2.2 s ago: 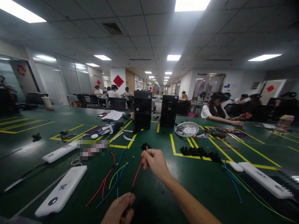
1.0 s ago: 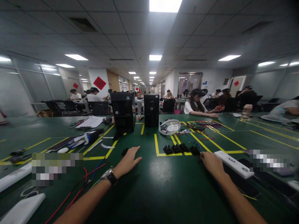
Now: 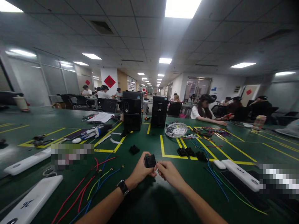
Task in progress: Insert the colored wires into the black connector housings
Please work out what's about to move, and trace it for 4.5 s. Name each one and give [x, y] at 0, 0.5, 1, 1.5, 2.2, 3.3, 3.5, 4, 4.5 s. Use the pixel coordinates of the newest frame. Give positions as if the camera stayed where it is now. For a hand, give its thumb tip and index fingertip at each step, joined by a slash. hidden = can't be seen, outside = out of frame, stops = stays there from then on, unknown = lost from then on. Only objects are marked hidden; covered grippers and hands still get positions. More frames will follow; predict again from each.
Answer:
black connector housing: [150, 161] [150, 159] [151, 159] [150, 158] [150, 158] [145, 164] stops
yellow-green wire: [156, 164] hidden hidden hidden hidden hidden hidden hidden [147, 172]
left hand: [157, 168]/[151, 158] [153, 166]/[152, 154] [152, 166]/[152, 154] [152, 163]/[150, 154] [154, 163]/[149, 151] [146, 155]/[149, 156] [146, 155]/[150, 154] [145, 155]/[148, 153] [144, 154]/[148, 151]
right hand: [157, 165]/[156, 171] [151, 165]/[152, 173] [153, 165]/[153, 174] [150, 167]/[151, 176] [152, 167]/[151, 172] [148, 171]/[147, 180] [149, 171]/[148, 179] [147, 172]/[145, 181] [149, 172]/[146, 182]

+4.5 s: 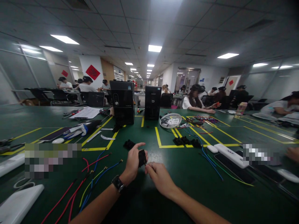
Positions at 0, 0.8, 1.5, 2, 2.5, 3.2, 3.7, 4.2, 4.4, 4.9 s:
black connector housing: [128, 145] [128, 145] [128, 145] [128, 145] [135, 146] [131, 144] [129, 143] stops
black connector housing: [142, 158] [134, 148] [146, 147] [146, 148] [146, 148] [141, 144] [138, 142] stops
black connector housing: [178, 141] [178, 141] [178, 141] [178, 141] [178, 141] [178, 141] [180, 141] [158, 155] [153, 157] [152, 153]
yellow-green wire: [146, 166] [150, 160] [124, 172] [103, 182] stops
blue wire: hidden hidden hidden hidden [193, 144] [193, 145] [184, 150] [173, 156] [172, 161] [170, 176]
left hand: [141, 148]/[145, 144] [129, 140]/[132, 137] [149, 136]/[149, 143] [147, 136]/[146, 140] [136, 150]/[142, 139] unknown
right hand: [147, 166]/[145, 176] [149, 161]/[146, 165] [197, 153]/[195, 152] [202, 154]/[201, 154] [196, 146]/[195, 145] [194, 144]/[192, 144] [194, 143]/[191, 145] [174, 157]/[173, 164] [161, 160]/[161, 167] [160, 156]/[161, 162]

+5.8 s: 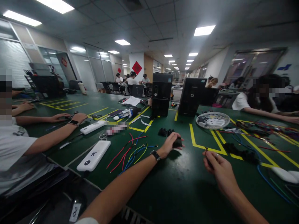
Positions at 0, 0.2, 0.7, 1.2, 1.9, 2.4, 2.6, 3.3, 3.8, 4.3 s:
black connector housing: [177, 142] [166, 139] [193, 149] [193, 150] [193, 149] [193, 149] [193, 148] [188, 154] [186, 153] [185, 155]
left hand: [176, 135]/[179, 137] [166, 132]/[169, 133] [191, 141]/[193, 141] [189, 142]/[193, 142] [199, 154]/[192, 141] [199, 154]/[192, 138] [200, 153]/[192, 139] [188, 144]/[188, 140] [186, 145]/[187, 144] [183, 145]/[188, 146]
right hand: [206, 152]/[203, 154] [206, 152]/[202, 155] [197, 156]/[195, 162] [198, 156]/[195, 161] [194, 158]/[194, 167] [193, 159]/[190, 164] [193, 159]/[190, 165] [192, 161]/[189, 170] [191, 161]/[189, 170] [190, 163]/[189, 172]

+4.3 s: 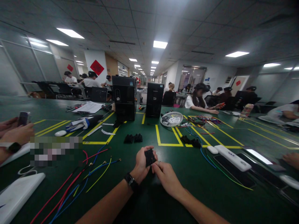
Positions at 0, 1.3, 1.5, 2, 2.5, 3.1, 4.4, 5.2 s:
black connector housing: [150, 157] [149, 155] [149, 154] [150, 153] [134, 135] [150, 138] [147, 139] [147, 139]
black connector housing: [185, 139] [185, 139] [185, 139] [185, 139] [185, 139] [185, 139] [188, 139] [159, 156]
blue wire: hidden hidden hidden [153, 161] [146, 162] hidden hidden [113, 178]
blue wire: [206, 158] [206, 158] [206, 158] [206, 158] [206, 158] [206, 158] hidden [173, 148]
left hand: [148, 147]/[152, 147] [148, 146]/[152, 145] [149, 145]/[152, 145] [148, 143]/[150, 141] [131, 126]/[133, 126] [153, 127]/[153, 135] [188, 143]/[185, 138] [164, 161]/[157, 148]
right hand: [154, 164]/[153, 174] [155, 163]/[154, 173] [154, 162]/[153, 173] [154, 161]/[154, 171] [146, 163]/[145, 172] [155, 168]/[152, 173] [208, 145]/[207, 142] [174, 149]/[171, 153]

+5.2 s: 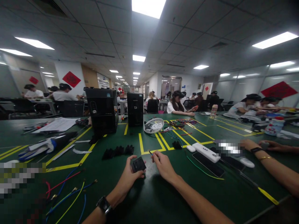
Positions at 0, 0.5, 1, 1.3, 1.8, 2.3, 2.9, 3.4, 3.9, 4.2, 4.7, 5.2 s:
black connector housing: [138, 165] [137, 161] [135, 160] [134, 160] [134, 159] [134, 161] [133, 160] [132, 167] [130, 167] stops
blue wire: [151, 154] hidden hidden hidden hidden hidden hidden [138, 175] [138, 175] [138, 175] [138, 175] hidden
left hand: [144, 170]/[137, 157] [141, 167]/[140, 156] [136, 163]/[137, 154] [138, 163]/[137, 154] [139, 164]/[137, 154] [141, 165]/[136, 156] [139, 161]/[135, 153] [132, 157]/[138, 158] [128, 160]/[133, 158] [129, 159]/[136, 157] [128, 159]/[134, 159] [127, 158]/[133, 156]
right hand: [154, 155]/[152, 160] [146, 164]/[145, 171] [145, 167]/[144, 172] [145, 167]/[144, 171] [145, 168]/[144, 172] [143, 172]/[142, 177] [141, 171]/[140, 179] [140, 176]/[139, 187] [136, 175]/[134, 185] [136, 177]/[135, 187] [136, 176]/[135, 188] [134, 175]/[133, 187]

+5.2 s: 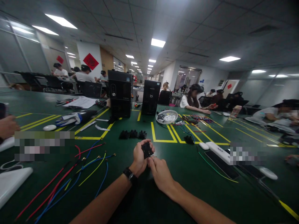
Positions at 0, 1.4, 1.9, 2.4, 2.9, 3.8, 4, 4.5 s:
black connector housing: [147, 150] [136, 144] [146, 139] [157, 136] stops
black connector housing: [189, 139] [189, 139] [189, 139] [189, 139] [189, 139] [167, 153] [157, 153] [151, 146]
blue wire: hidden [156, 156] [144, 172] [149, 171] stops
yellow-green wire: [216, 170] [216, 170] [216, 170] [216, 170] [218, 181] [209, 161] [202, 155] [181, 171]
left hand: [144, 142]/[149, 141] [137, 134]/[140, 135] [145, 127]/[146, 133] [162, 129]/[163, 131] [169, 127]/[168, 123] [168, 158]/[171, 147] [159, 159]/[163, 148] [159, 154]/[154, 141]
right hand: [149, 158]/[148, 168] [152, 158]/[152, 166] [152, 160]/[147, 158] [196, 149]/[194, 150] [195, 151]/[194, 145] [188, 140]/[187, 137] [182, 141]/[180, 137] [156, 155]/[156, 155]

